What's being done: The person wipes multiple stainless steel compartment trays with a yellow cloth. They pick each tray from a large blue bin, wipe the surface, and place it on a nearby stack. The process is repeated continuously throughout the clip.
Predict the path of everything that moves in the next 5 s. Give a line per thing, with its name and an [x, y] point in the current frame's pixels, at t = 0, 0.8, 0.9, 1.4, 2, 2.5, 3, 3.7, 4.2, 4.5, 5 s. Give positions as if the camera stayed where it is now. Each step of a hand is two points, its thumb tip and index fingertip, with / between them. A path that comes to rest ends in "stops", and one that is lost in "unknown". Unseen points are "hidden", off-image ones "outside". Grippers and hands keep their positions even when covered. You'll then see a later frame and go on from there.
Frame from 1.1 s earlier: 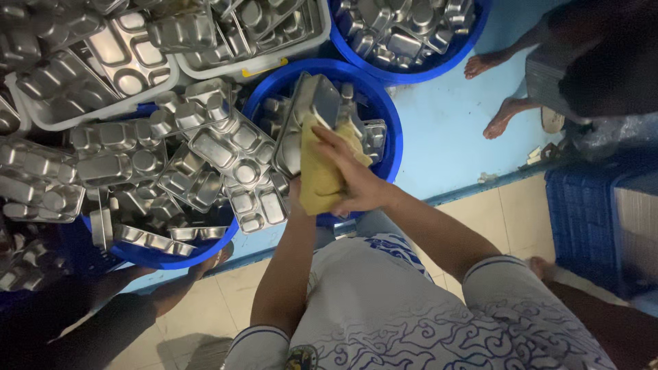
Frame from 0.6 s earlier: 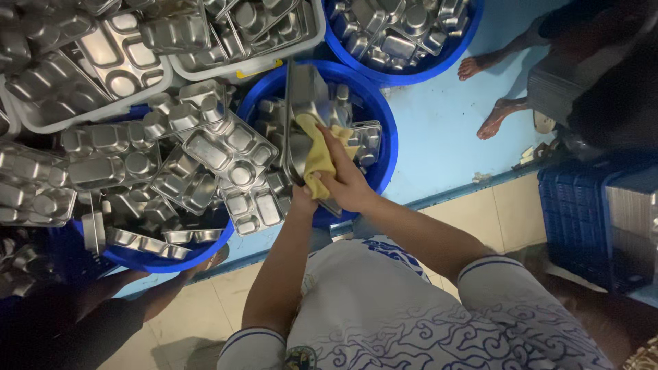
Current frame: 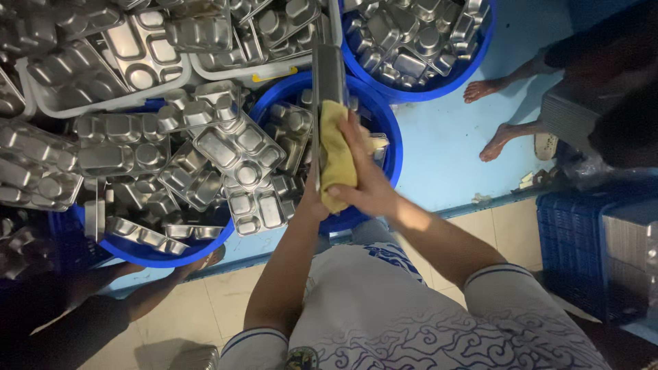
stainless steel compartment tray: [327, 108] [308, 100] [313, 105] [295, 135] [310, 158] [335, 148] [327, 148] [370, 184] [349, 174] [380, 176] [324, 195]
yellow cloth: [335, 156] [327, 191] [331, 192] [361, 226] [359, 161] [378, 166] [399, 170] [425, 140] [443, 144] [403, 156] [393, 138]
left hand: [334, 177]/[329, 137] [288, 174]/[303, 144] [295, 183]/[302, 142] [248, 218]/[255, 150] [266, 242]/[271, 162] [312, 225]/[311, 163] [265, 230]/[280, 166] [345, 263]/[350, 180] [293, 247]/[289, 172] [365, 261]/[368, 184] [286, 260]/[273, 190]
right hand: [343, 176]/[349, 119] [336, 214]/[313, 201] [335, 219]/[317, 186] [354, 234]/[348, 203] [383, 218]/[348, 188] [372, 202]/[369, 154] [407, 174]/[411, 141] [412, 159]/[431, 114] [447, 130]/[445, 98] [410, 173]/[416, 133] [398, 116]/[382, 104]

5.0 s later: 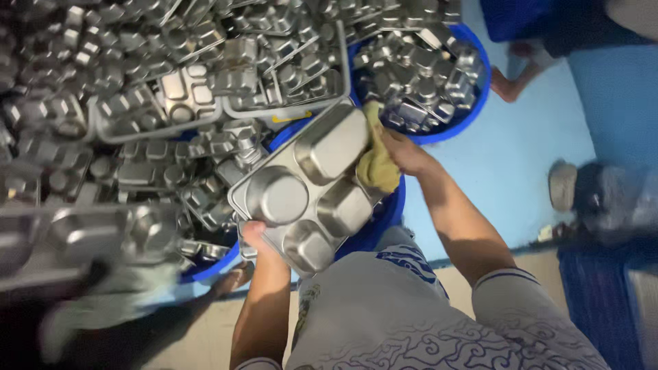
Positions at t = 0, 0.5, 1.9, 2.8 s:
stainless steel compartment tray: [311, 185] [262, 168] [169, 262] [129, 304]
yellow cloth: [377, 156] [339, 208] [214, 184] [232, 295]
left hand: [273, 235]/[270, 181] [305, 229]/[267, 185] [154, 369]/[149, 332] outside/[135, 353]
right hand: [379, 136]/[369, 130] [334, 181]/[327, 185] [228, 205]/[219, 174] [225, 300]/[215, 295]

